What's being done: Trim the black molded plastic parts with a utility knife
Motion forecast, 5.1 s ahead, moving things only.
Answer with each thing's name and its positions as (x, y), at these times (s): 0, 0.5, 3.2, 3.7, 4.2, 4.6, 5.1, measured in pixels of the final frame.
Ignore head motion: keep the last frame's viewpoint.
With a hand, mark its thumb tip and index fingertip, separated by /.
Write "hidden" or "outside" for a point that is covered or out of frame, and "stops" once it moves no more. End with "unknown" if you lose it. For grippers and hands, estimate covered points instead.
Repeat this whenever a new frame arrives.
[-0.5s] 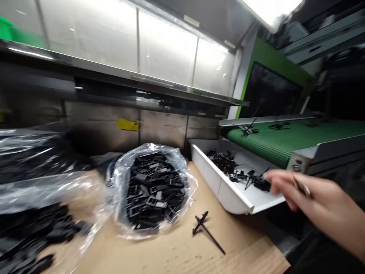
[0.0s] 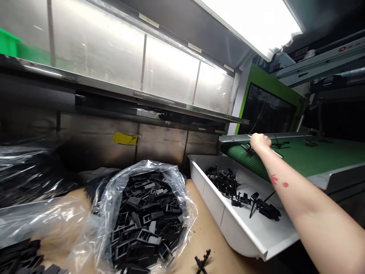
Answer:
utility knife: (273, 151) outside hidden outside outside outside outside
black sprue with molded parts: (250, 148) outside hidden hidden hidden hidden hidden
right hand: (241, 132)/(241, 129) outside unknown

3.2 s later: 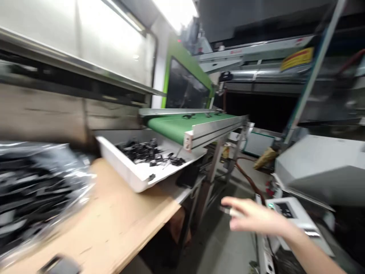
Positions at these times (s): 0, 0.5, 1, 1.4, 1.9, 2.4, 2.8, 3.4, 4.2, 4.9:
utility knife: (234, 212) outside outside outside outside outside outside outside outside outside
right hand: (234, 215)/(223, 203) outside outside outside outside outside outside outside outside outside

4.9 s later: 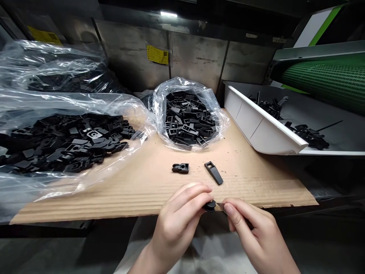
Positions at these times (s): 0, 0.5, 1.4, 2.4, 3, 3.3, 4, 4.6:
utility knife: (227, 209) (228, 211) (230, 215) (224, 213) (223, 220) (223, 220) (226, 217) (228, 221)
black plastic clip: (209, 205) (211, 209) (204, 219) (200, 229) (202, 233) (202, 233) (209, 217) (207, 216)
left hand: (201, 205)/(216, 202) (204, 209)/(220, 207) (205, 193)/(204, 217) (207, 196)/(203, 225) (207, 200)/(204, 227) (207, 201)/(203, 228) (206, 200)/(205, 222) (202, 199)/(206, 217)
right hand: (227, 207)/(223, 219) (219, 223)/(231, 250) (228, 220)/(217, 216) (219, 219)/(214, 226) (218, 228)/(222, 244) (222, 224)/(225, 241) (228, 222)/(215, 214) (230, 229)/(218, 225)

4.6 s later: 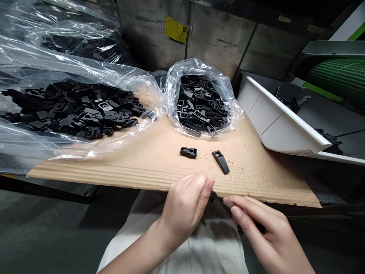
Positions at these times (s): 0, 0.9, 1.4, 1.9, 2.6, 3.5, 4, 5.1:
utility knife: (232, 205) (234, 202) (242, 214) (229, 204) (234, 196) hidden hidden (244, 189)
black plastic clip: (213, 197) (210, 194) (211, 191) (204, 194) (211, 187) (117, 136) stops
black plastic clip: (188, 152) (188, 152) (188, 152) (188, 152) (188, 152) (188, 152) (186, 154) (209, 178)
left hand: (210, 181)/(211, 199) (205, 179)/(208, 195) (207, 176)/(211, 192) (209, 202)/(214, 190) (207, 191)/(215, 185) (106, 126)/(101, 108) (170, 148)/(179, 136) (206, 181)/(217, 175)
right hand: (233, 213)/(222, 208) (217, 195)/(215, 206) (219, 206)/(218, 191) (213, 200)/(211, 188) (238, 205)/(227, 187) unknown

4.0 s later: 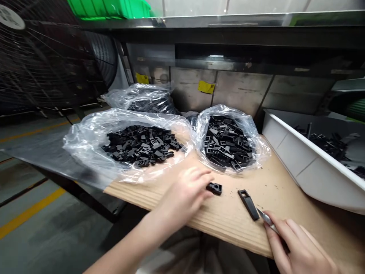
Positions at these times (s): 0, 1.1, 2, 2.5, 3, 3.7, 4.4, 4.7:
utility knife: hidden (279, 244) (264, 226) (263, 218) (277, 261) (256, 226) (257, 233) (254, 238)
black plastic clip: (214, 188) (237, 219) (236, 217) (238, 218) (232, 210) (235, 218) (236, 222) (237, 225)
left hand: (201, 181)/(209, 170) (235, 222)/(246, 217) (233, 220)/(243, 211) (241, 223)/(251, 223) (237, 214)/(240, 205) (237, 219)/(250, 221) (237, 220)/(251, 223) (236, 224)/(253, 228)

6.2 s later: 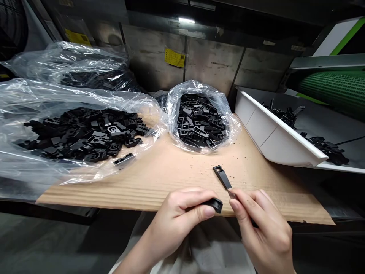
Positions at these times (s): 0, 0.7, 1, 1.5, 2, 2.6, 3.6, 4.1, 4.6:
utility knife: (236, 199) (233, 213) (234, 216) (237, 222) (228, 208) (236, 213) (251, 210) (260, 221) hidden
black plastic clip: (214, 205) (218, 210) (219, 216) (212, 209) (214, 203) (215, 218) (150, 166) hidden hidden
flat black plastic lever with square hole: (222, 177) (222, 177) (222, 177) (222, 177) (222, 177) (222, 177) (222, 177) (223, 171) (196, 177)
left hand: (218, 208)/(225, 215) (210, 208)/(226, 206) (211, 213)/(228, 213) (209, 200)/(219, 210) (210, 194)/(218, 208) (213, 196)/(208, 218) (151, 165)/(151, 160) (239, 187)/(233, 179) (199, 174)/(203, 178)
right hand: (234, 206)/(227, 193) (232, 213)/(227, 221) (228, 232)/(238, 259) (240, 228)/(229, 225) (230, 214)/(221, 206) (238, 219)/(229, 218) (234, 203)/(236, 214) (254, 213)/(245, 203) unknown

